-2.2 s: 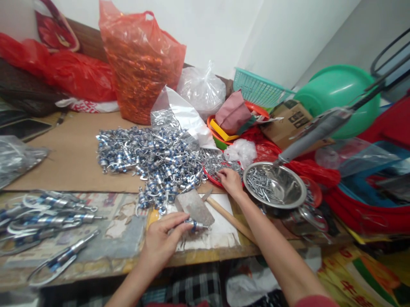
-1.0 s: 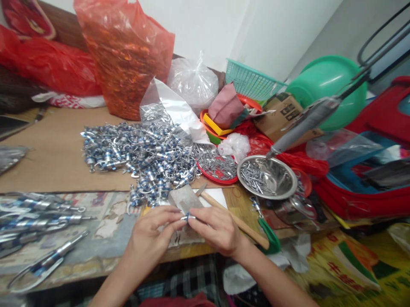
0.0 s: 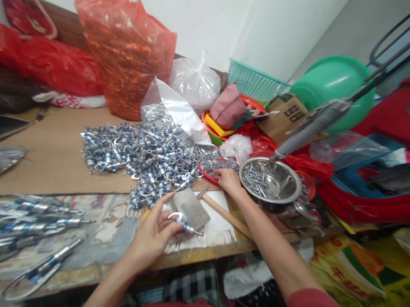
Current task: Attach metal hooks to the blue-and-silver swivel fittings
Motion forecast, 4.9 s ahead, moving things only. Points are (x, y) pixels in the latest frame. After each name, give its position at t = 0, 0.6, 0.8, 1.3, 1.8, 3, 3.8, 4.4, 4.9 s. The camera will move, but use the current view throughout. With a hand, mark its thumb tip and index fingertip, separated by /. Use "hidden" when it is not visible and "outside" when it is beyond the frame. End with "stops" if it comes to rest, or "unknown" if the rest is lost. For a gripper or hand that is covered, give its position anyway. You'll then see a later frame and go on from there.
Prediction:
left hand: (183, 219)/(175, 196) (181, 220)/(177, 191) (181, 220)/(179, 191) (180, 219)/(179, 191) (180, 221)/(179, 191) (183, 218)/(187, 217) (184, 222)/(190, 217) (185, 223)/(188, 212) (187, 223)/(192, 219)
right hand: (217, 176)/(214, 173) (198, 201)/(194, 202) (191, 218)/(180, 220) (206, 223)/(192, 211) (227, 217)/(223, 201) (222, 177)/(216, 175) (221, 178)/(218, 174) (205, 193)/(205, 182) (196, 219)/(196, 205)

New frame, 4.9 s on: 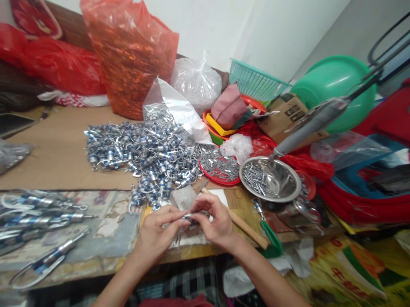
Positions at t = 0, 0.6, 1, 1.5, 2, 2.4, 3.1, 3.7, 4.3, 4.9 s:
blue-and-silver swivel hook fitting: (188, 218) (190, 221) (186, 224) (180, 226) (182, 223) (183, 223) (182, 222) (182, 225) (182, 223) (185, 221)
small wooden-handled hammer: (233, 217) (233, 217) (233, 217) (233, 217) (233, 217) (233, 217) (223, 208) (224, 239) (223, 205) (228, 215)
left hand: (186, 219)/(191, 216) (185, 219)/(189, 223) (187, 233)/(186, 214) (184, 219)/(183, 206) (183, 217)/(176, 188) (181, 218)/(174, 188) (181, 218)/(174, 188) (181, 217)/(173, 187) (180, 217)/(180, 214) (179, 218)/(184, 211)
right hand: (195, 215)/(196, 202) (204, 226)/(190, 224) (192, 226)/(190, 222) (217, 174)/(214, 167) (210, 175)/(208, 174) (192, 215)/(188, 219) (217, 201)/(216, 193) (226, 239)/(211, 219) (217, 193)/(212, 190) (216, 172)/(213, 170)

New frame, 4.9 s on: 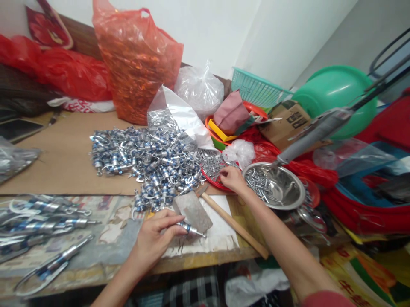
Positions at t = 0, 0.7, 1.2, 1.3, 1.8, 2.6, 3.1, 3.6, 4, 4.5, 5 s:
left hand: (183, 225)/(187, 218) (183, 228)/(189, 227) (183, 221)/(187, 226) (186, 226)/(188, 222) (186, 225)/(176, 199) stops
right hand: (218, 178)/(216, 175) (191, 231)/(188, 223) (199, 234)/(185, 229) (195, 235)/(185, 229) (229, 176)/(227, 173) (222, 178)/(219, 175) (218, 175)/(216, 174) (217, 175)/(213, 174) (189, 218)/(182, 217) (189, 218)/(179, 207) (209, 205)/(208, 196)

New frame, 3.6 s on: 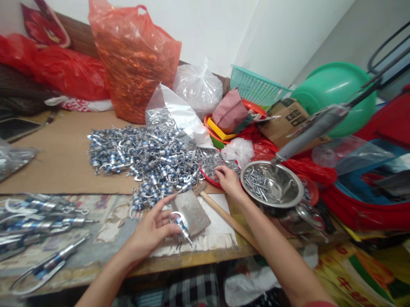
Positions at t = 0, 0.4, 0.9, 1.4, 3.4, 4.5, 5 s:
small wooden-handled hammer: (229, 220) (229, 220) (229, 220) (227, 221) (223, 207) (242, 223) (242, 223)
right hand: (216, 174)/(212, 173) (187, 216)/(180, 215) (187, 216)/(177, 206) (207, 204)/(207, 194) (222, 197)/(219, 190) (221, 169)/(217, 170) (185, 217)/(182, 219)

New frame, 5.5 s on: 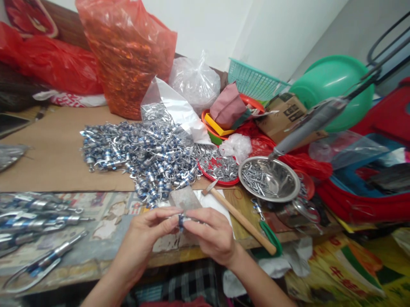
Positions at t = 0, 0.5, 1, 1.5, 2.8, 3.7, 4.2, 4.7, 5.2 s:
blue-and-silver swivel hook fitting: (181, 222) (180, 225) (182, 219) (179, 223) (175, 216) (179, 223) (179, 224) (183, 220) (186, 220)
small wooden-handled hammer: (239, 217) (239, 217) (239, 217) (239, 217) (239, 217) (219, 236) (221, 207) (226, 214) (226, 214)
left hand: (179, 217)/(181, 213) (178, 219)/(178, 223) (183, 222)/(176, 201) (181, 221)/(178, 194) (179, 222)/(177, 194) (179, 222)/(175, 192) (179, 221)/(181, 211) (180, 220)/(182, 218) (180, 221)/(186, 213)
right hand: (193, 230)/(182, 227) (197, 228)/(180, 227) (185, 229)/(182, 224) (215, 174)/(211, 172) (183, 231)/(173, 226) (223, 237)/(205, 219) (217, 206)/(214, 195) (208, 174)/(209, 170) (213, 178)/(209, 179)

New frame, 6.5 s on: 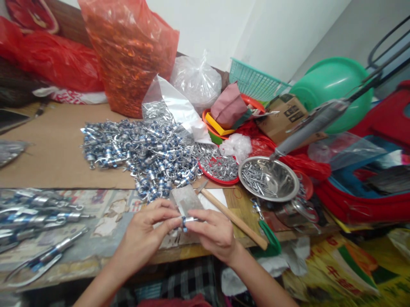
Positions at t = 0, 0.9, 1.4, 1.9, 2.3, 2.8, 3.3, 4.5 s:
small wooden-handled hammer: (231, 217) (231, 217) (231, 217) (231, 217) (226, 212) (221, 231) (223, 207) (228, 206)
left hand: (180, 218)/(184, 223) (182, 215)/(176, 188) (181, 216)/(176, 188) (181, 215)/(178, 190) (180, 216)/(176, 190) (181, 217)/(176, 188) (180, 217)/(179, 214) (181, 221)/(186, 210)
right hand: (196, 228)/(185, 228) (210, 171)/(208, 163) (193, 207)/(186, 209) (190, 230)/(176, 216) (219, 208)/(218, 201) (226, 233)/(211, 216) (217, 199)/(213, 191) (187, 219)/(184, 216)

